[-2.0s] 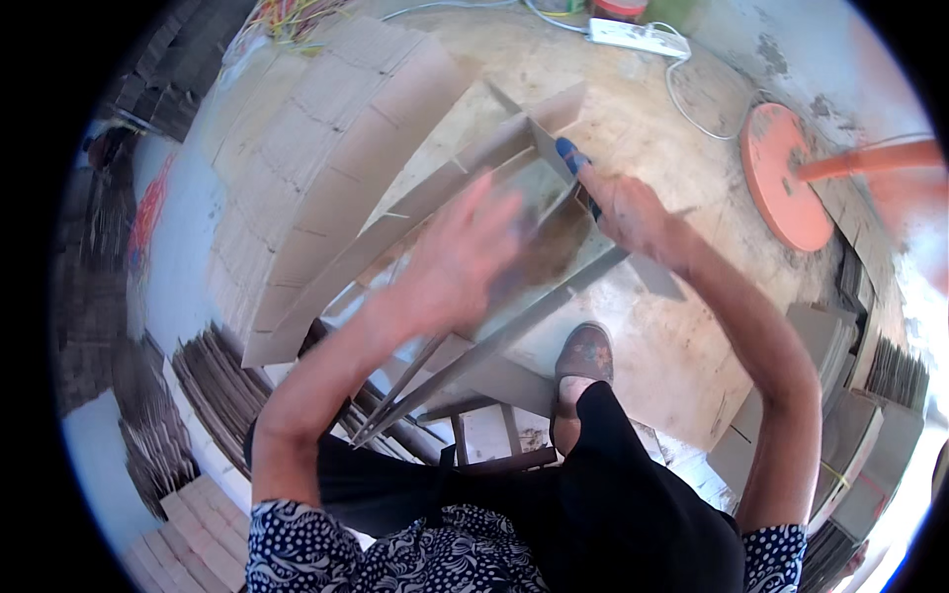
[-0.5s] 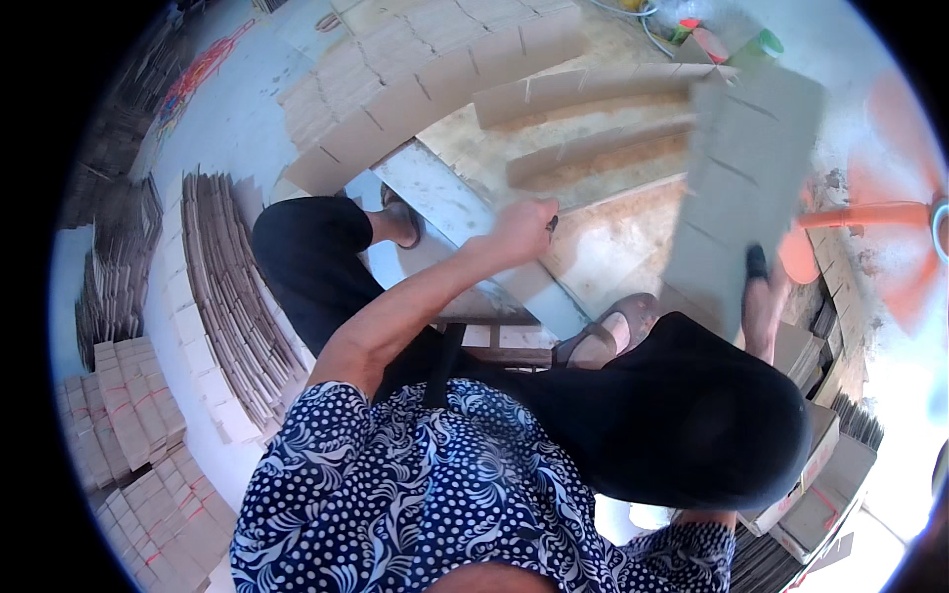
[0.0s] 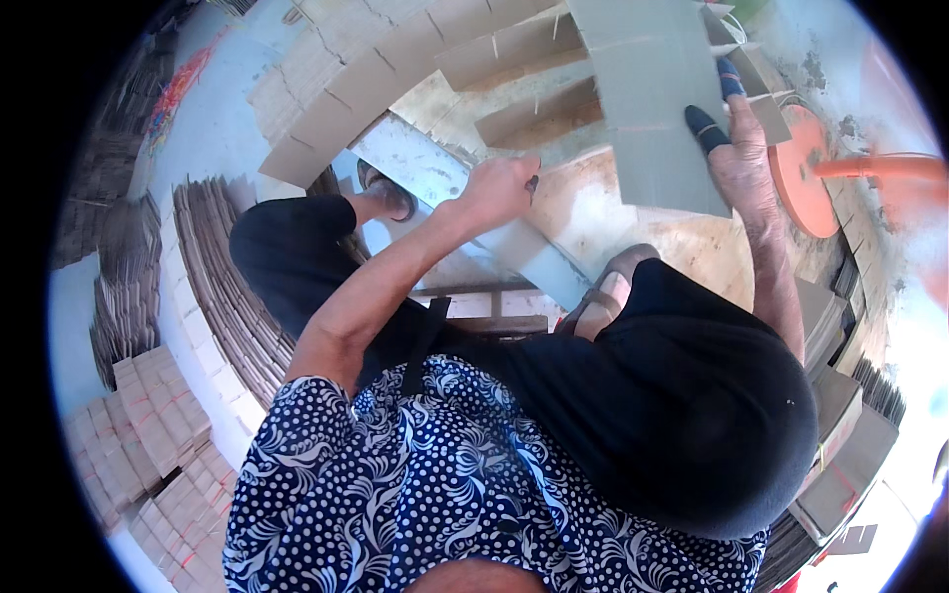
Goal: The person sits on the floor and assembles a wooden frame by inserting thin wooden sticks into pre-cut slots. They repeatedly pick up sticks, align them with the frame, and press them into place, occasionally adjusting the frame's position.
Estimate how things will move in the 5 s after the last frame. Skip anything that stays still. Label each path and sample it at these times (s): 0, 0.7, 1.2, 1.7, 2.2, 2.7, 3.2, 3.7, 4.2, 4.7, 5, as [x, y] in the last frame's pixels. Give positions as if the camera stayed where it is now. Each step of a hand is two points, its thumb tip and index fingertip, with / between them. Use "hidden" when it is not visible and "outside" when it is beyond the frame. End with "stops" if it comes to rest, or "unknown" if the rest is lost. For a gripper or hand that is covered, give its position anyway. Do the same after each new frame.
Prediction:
cardboard divider grid: [541, 107] [589, 100] [583, 85] [593, 94] [591, 98] [586, 95] [581, 93] [516, 132] [496, 144] [506, 139] [513, 125]
short slotted cardboard strip: [655, 89] [562, 93] [546, 72] [549, 81] [535, 87] [526, 92] [529, 100] [432, 160] stops
short slotted cardboard strip: hidden [641, 76] [641, 76] [641, 76] [641, 76] [641, 76] [645, 103] [584, 90] [505, 94] [477, 119] [459, 125]
left hand: [528, 182]/[528, 174] [543, 184]/[544, 178] [462, 57]/[451, 23] [467, 77]/[471, 74] [470, 85]/[475, 78] [464, 74]/[469, 62] [590, 180]/[593, 170] [511, 212]/[510, 204] stops
right hand: [702, 112]/[713, 65] [628, 150]/[608, 89] [616, 170]/[605, 98] [619, 180]/[608, 110] [602, 171]/[577, 108] [580, 160]/[563, 134] [698, 158]/[703, 143] [672, 141]/[669, 100] [617, 137]/[589, 86] [588, 164]/[547, 116] [548, 200]/[514, 156]

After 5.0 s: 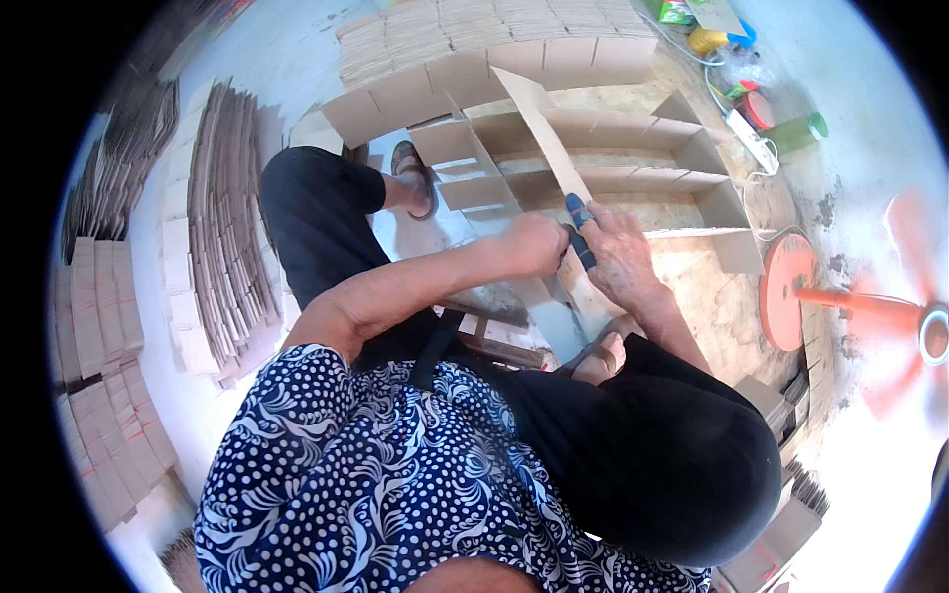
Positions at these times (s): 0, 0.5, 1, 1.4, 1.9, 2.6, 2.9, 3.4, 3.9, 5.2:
cardboard divider grid: [578, 178] [593, 191] [584, 198] [645, 207] [606, 194] [579, 191] [580, 187] [597, 190] [619, 201] [599, 196]
short slotted cardboard strip: [494, 170] [496, 184] [501, 195] [524, 151] [502, 173] [487, 183] [485, 177] [484, 167] [498, 171] [486, 183]
short slotted cardboard strip: [556, 163] [571, 178] [569, 197] [571, 188] [557, 184] [551, 179] [548, 175] [538, 174] [545, 185] [537, 181]
short slotted cardboard strip: hidden hidden hidden [741, 426] [781, 404] [671, 182] [648, 180] [613, 202] [623, 222] [611, 185]
short slotted cardboard strip: hidden hidden hidden hidden hidden hidden hidden [747, 423] [746, 441] [740, 211]
left hand: [548, 256]/[552, 249] [545, 264]/[547, 257] [541, 267]/[545, 260] [577, 251]/[586, 230] [583, 259]/[583, 253] [592, 264]/[593, 259] [596, 263]/[596, 258] [556, 259]/[563, 252] [575, 253]/[580, 246] [633, 269]/[634, 265]
right hand: [589, 254]/[578, 206] [610, 247]/[599, 199] [607, 264]/[596, 244] [707, 440]/[732, 436] [738, 447]/[751, 447] [715, 244]/[719, 196] [690, 248]/[684, 195] [688, 335]/[713, 315] [715, 464]/[720, 466] [755, 263]/[765, 226]

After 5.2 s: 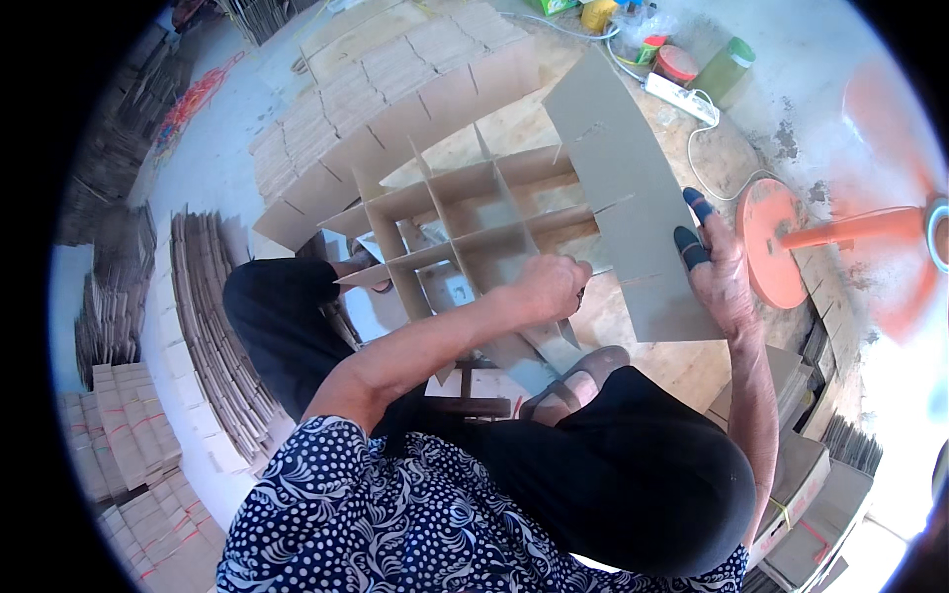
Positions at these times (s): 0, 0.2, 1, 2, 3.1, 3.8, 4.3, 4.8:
cardboard divider grid: [512, 230] [508, 229] [504, 229] [596, 321] [280, 345] hidden hidden hidden
short slotted cardboard strip: [630, 200] [632, 190] [587, 195] hidden hidden hidden hidden hidden
short slotted cardboard strip: hidden hidden hidden [756, 411] [717, 275] [560, 47] [536, 44] [580, 114]
long slotted cardboard strip: hidden hidden hidden hidden [383, 145] [417, 123] [422, 152] [455, 200]
left hand: [570, 292]/[572, 287] [568, 295]/[572, 286] [574, 291]/[573, 285] [489, 290]/[501, 286] [250, 267]/[243, 257] [426, 88]/[424, 72] [495, 119]/[496, 114] [555, 144]/[550, 135]
right hand: [692, 244]/[690, 196] [695, 239]/[681, 182] [634, 247]/[616, 200] [694, 426]/[717, 412] [691, 346]/[716, 327] [587, 101]/[610, 53] [571, 122]/[573, 51] [616, 180]/[615, 145]

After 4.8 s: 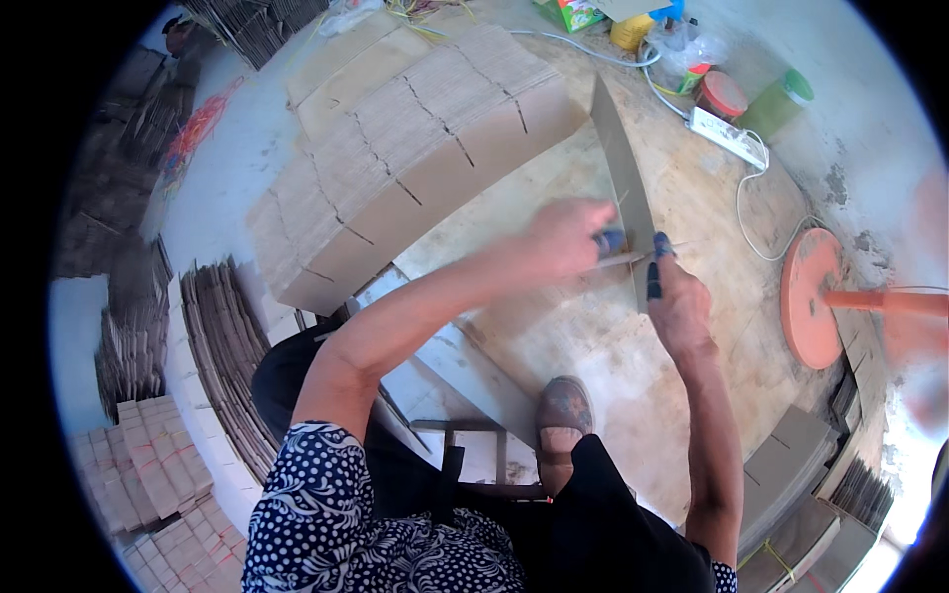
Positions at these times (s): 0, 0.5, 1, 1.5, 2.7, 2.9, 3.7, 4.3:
short slotted cardboard strip: [626, 185] [634, 198] [641, 185] [683, 227] [655, 249] [656, 249] [640, 282] [652, 261]
long slotted cardboard strip: [482, 289] [479, 304] [496, 317] [530, 353] [534, 361] [530, 362] [502, 360] [514, 355]
long slotted cardboard strip: [423, 200] [426, 196] [446, 215] [502, 249] [483, 289] [486, 288] [515, 304] [508, 304]
left hand: [597, 232]/[591, 219] [462, 150]/[454, 137] [521, 188]/[519, 182] [593, 237]/[596, 233] [608, 274]/[617, 267] [600, 271]/[613, 264] [552, 200]/[547, 156] [462, 183]/[461, 176]
right hand: [667, 274]/[668, 231] [662, 235]/[664, 185] [674, 280]/[684, 194] [710, 325]/[721, 247] [672, 313]/[676, 265] [686, 308]/[685, 256] [659, 316]/[663, 262] [671, 317]/[680, 246]

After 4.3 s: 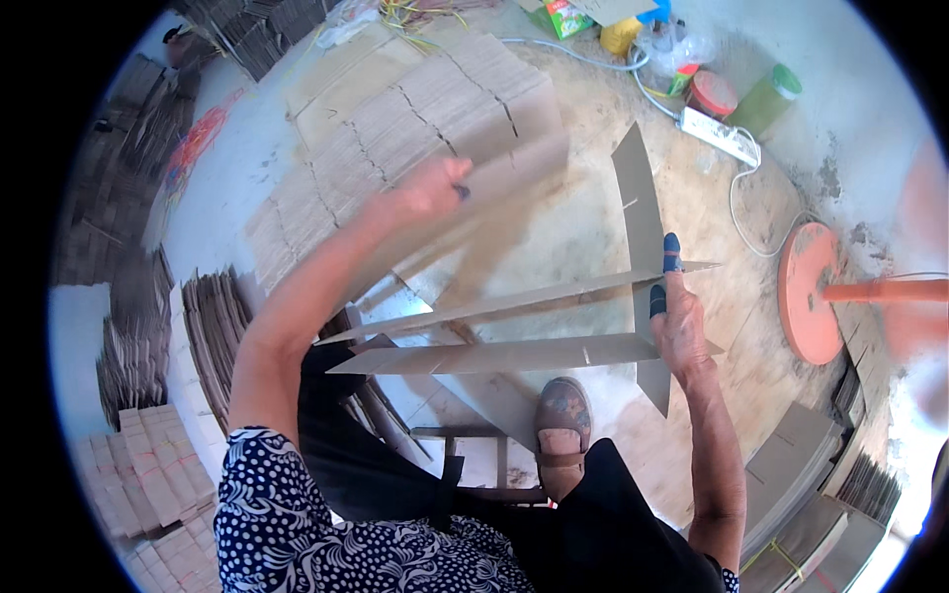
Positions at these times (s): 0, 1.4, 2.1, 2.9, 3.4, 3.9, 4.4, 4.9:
short slotted cardboard strip: [647, 259] [631, 254] [733, 201] [763, 257] [738, 248] [779, 268] [736, 237] [729, 232]
long slotted cardboard strip: [512, 356] [521, 379] [608, 335] [631, 383] [620, 397] [578, 399] [579, 381] [559, 388]
long slotted cardboard strip: [504, 302] [520, 323] [609, 264] [605, 320] [587, 326] [562, 333] [513, 329] [501, 334]
long slotted cardboard strip: [430, 222] [451, 252] [569, 194] [570, 236] [554, 246] [528, 245] [476, 245] [461, 243]
short slotted cardboard strip: hidden hidden hidden hidden [804, 369] [691, 273] [555, 313] [535, 303]
left hand: [460, 187]/[459, 179] [547, 213]/[555, 207] [453, 356]/[479, 330] [496, 369]/[496, 360] [510, 390]/[519, 386] [513, 392]/[515, 386] [528, 378]/[526, 374] [524, 383]/[529, 378]
right hand: [668, 315]/[674, 243] [651, 292]/[647, 230] [761, 246]/[756, 222] [763, 523]/[774, 518] [778, 457]/[779, 443] [715, 336]/[728, 291] [638, 379]/[619, 322] [612, 379]/[606, 331]

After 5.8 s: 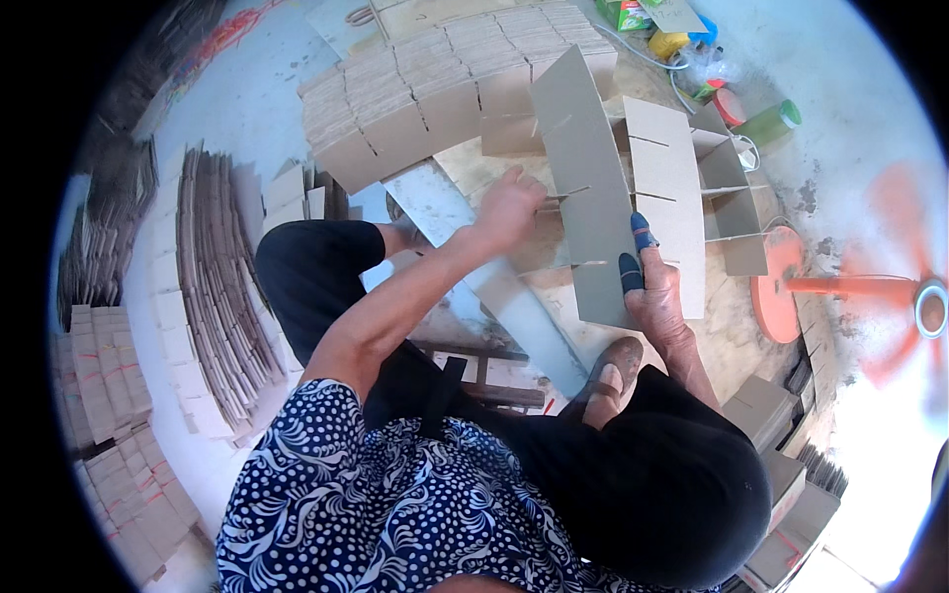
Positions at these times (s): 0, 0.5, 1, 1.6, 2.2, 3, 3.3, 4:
long slotted cardboard strip: [586, 265] [586, 265] [586, 265] [620, 256] [634, 256] [635, 259] [630, 255] [621, 268]
long slotted cardboard strip: [552, 205] [592, 200] [592, 200] [610, 198] [617, 200] [600, 203] [604, 206] [603, 217]
long slotted cardboard strip: [526, 133] [602, 135] [603, 147] [601, 141] [601, 149] [590, 156] [592, 153] [598, 162]
short slotted cardboard strip: [587, 190] [582, 189] [581, 191] [572, 193] [574, 198] [564, 200] [563, 206] [548, 212]
short slotted cardboard strip: [667, 200] [667, 200] [667, 200] [667, 200] [667, 200] [667, 200] [667, 200] [680, 217]
left hand: [519, 208]/[530, 203] [515, 141]/[520, 111] [510, 150]/[515, 147] [519, 148]/[522, 143] [552, 251]/[556, 227] [530, 283]/[543, 275] [545, 286]/[548, 280] [578, 283]/[579, 275]
right hand: [630, 274]/[638, 220] [617, 289]/[626, 236] [614, 300]/[615, 243] [612, 275]/[604, 225] [613, 267]/[606, 226] [585, 267]/[584, 228] [592, 278]/[584, 242] [704, 237]/[710, 223]

